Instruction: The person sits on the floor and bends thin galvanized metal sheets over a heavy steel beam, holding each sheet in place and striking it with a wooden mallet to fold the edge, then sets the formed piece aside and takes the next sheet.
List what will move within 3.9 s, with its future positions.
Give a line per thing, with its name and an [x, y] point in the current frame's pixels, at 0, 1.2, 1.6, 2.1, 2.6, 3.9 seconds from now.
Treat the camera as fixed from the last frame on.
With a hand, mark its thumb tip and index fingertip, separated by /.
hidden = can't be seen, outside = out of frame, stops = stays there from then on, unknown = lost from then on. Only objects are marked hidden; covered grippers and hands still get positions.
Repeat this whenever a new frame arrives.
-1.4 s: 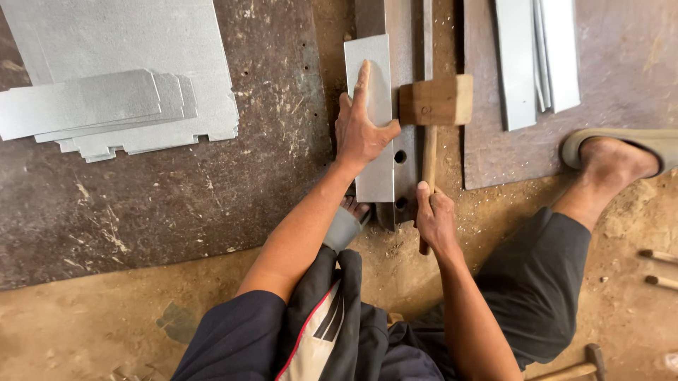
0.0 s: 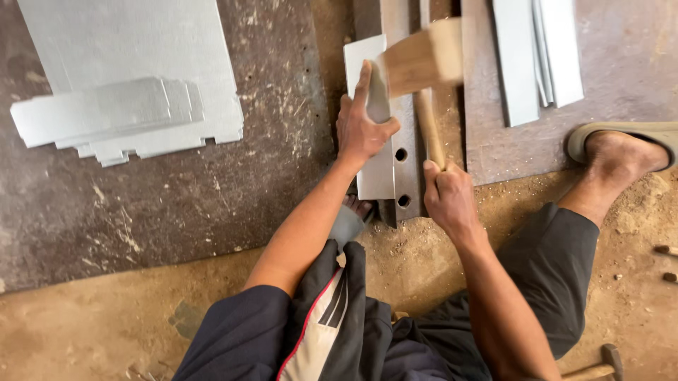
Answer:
wooden mallet: [424, 72] [423, 86] [415, 90] [521, 78] [564, 168] [485, 119]
galvanized metal strip: [371, 119] [367, 114] [364, 117] [362, 101] stops
left hand: [388, 126]/[361, 66] [398, 117]/[365, 66] [386, 139]/[364, 79] [377, 170]/[361, 101] stops
right hand: [428, 164]/[433, 194] [415, 161]/[418, 184] [381, 169]/[392, 181] [452, 187]/[435, 197] [447, 204]/[438, 213] [443, 208]/[426, 219]

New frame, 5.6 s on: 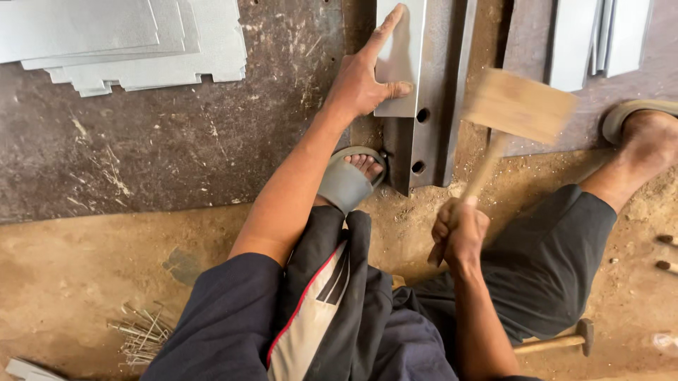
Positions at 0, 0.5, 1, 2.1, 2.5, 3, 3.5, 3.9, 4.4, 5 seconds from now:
wooden mallet: [515, 114] [511, 84] [531, 57] outside [661, 161] [556, 125] [577, 141] [615, 239] [593, 261] [594, 165]
galvanized metal strip: [399, 40] [401, 40] [399, 51] [403, 35] [396, 40] [395, 55] [395, 56] [396, 51] [397, 51] [396, 65]
left hand: [410, 96]/[396, 9] [407, 105]/[411, 19] [410, 119]/[409, 35] [411, 117]/[411, 35] [400, 116]/[383, 73] [397, 88]/[389, 45] [395, 88]/[380, 45] [396, 85]/[384, 46] [396, 83]/[382, 45] [399, 82]/[393, 46]
right hand: [463, 198]/[444, 217] [475, 173]/[455, 192] [496, 149]/[469, 166] [524, 61]/[491, 90] [626, 149]/[606, 167] [449, 200]/[439, 222] [478, 235]/[458, 236] [525, 248]/[498, 230] [519, 234]/[488, 228] [464, 210]/[446, 233]

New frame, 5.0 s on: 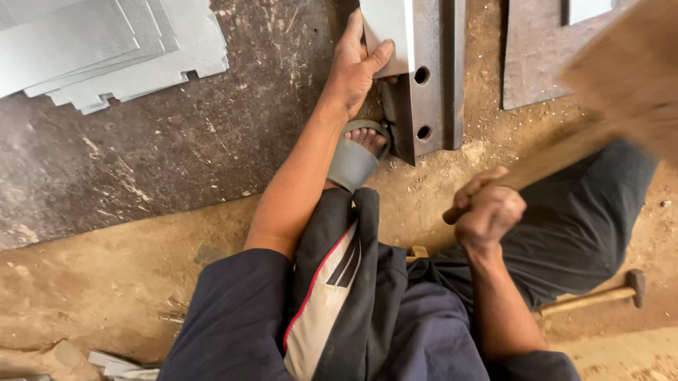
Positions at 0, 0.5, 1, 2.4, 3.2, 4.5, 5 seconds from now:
wooden mallet: [630, 101] outside outside outside outside outside outside
galvanized metal strip: [388, 23] [382, 23] [388, 19] [388, 15] [388, 14] [385, 4] [385, 1]
left hand: [394, 42]/[382, 2] [391, 85]/[380, 52] outside outside outside [401, 91]/outside [400, 83]/outside
right hand: [480, 173]/[463, 199] [407, 113]/[419, 134] [463, 90]/[448, 119] [520, 156]/[481, 166] [553, 74]/[511, 91] [449, 100]/[439, 130] [498, 131]/[473, 157]

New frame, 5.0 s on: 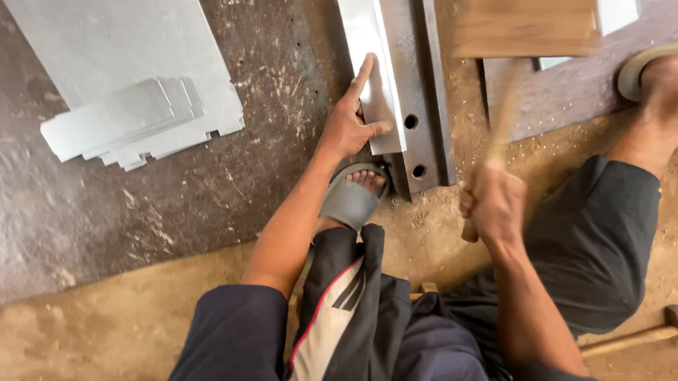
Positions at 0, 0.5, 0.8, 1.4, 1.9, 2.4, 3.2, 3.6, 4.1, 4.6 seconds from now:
wooden mallet: [524, 40] [621, 140] [587, 141] [449, 132] [584, 143] [578, 83] [460, 15] outside [516, 105] [521, 126]
galvanized metal strip: [374, 66] [381, 91] [382, 100] [376, 84] [383, 102] [381, 91] [378, 78] [379, 81] [376, 77] [485, 75]
left hand: [395, 129]/[371, 53] [393, 131]/[365, 63] [391, 128]/[362, 66] [387, 114]/[360, 54] [381, 70]/[365, 35] [381, 72]/[358, 22] [385, 73]/[365, 7] [387, 72]/[363, 9] [408, 100]/[360, 42] [468, 149]/[446, 75]
right hand: [489, 166]/[469, 191] [505, 209]/[481, 222] [483, 223]/[463, 239] [451, 226]/[453, 251] [516, 227]/[488, 236] [495, 192]/[472, 209] [466, 132]/[451, 157] [478, 100]/[457, 129] [482, 182]/[492, 201] [448, 169]/[465, 142]

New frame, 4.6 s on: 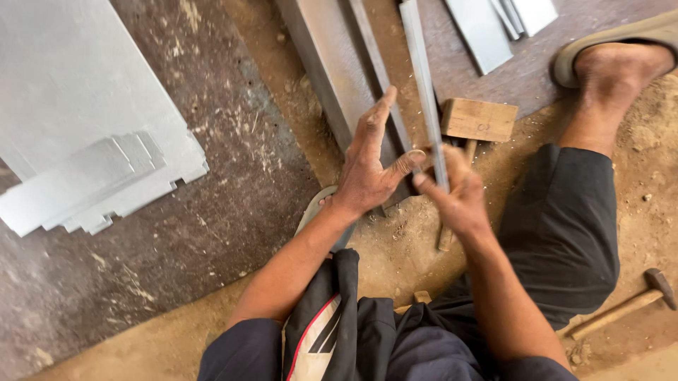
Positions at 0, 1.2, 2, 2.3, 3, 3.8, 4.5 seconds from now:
wooden mallet: [477, 127] [477, 127] [477, 127] [477, 127] [477, 127] [438, 122] [554, 183]
galvanized metal strip: [426, 93] hidden [480, 58] stops
galvanized metal strip: [64, 185] [70, 182] [203, 181] [296, 157] stops
left hand: [428, 159]/[394, 93] [130, 175]/[96, 133] [254, 175]/[228, 149] [351, 159]/[334, 116] [354, 169]/[337, 108] stops
right hand: [415, 179]/[427, 150] [391, 200]/[390, 192] [407, 176]/[405, 169] [373, 140]/[376, 130] [451, 183]/[472, 177] [431, 207]/[432, 220] [467, 226]/[455, 230]

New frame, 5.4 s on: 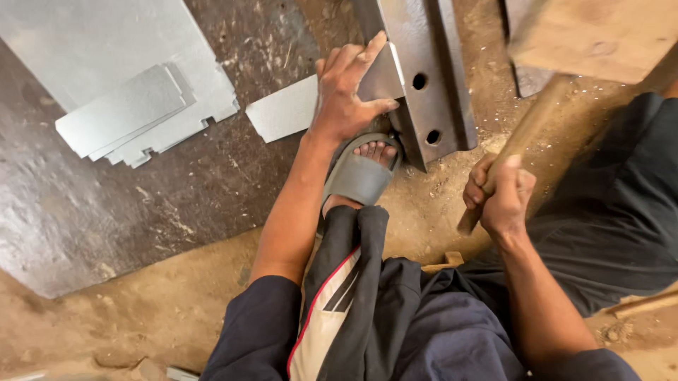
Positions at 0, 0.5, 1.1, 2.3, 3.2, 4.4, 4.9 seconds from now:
wooden mallet: [588, 48] [606, 23] [469, 68] outside [469, 66] [647, 34] [533, 42]
left hand: [394, 112]/[382, 35] [394, 114]/[382, 37] [345, 87]/[333, 43] [403, 120]/[391, 42] [393, 111]/[385, 36] [392, 106]/[385, 33] [392, 113]/[382, 40]
right hand: [514, 152]/[487, 176] [530, 131]/[500, 155] [475, 153]/[474, 183] [409, 88]/[416, 92] [475, 161]/[472, 186] [515, 157]/[500, 181] [504, 148]/[483, 174]

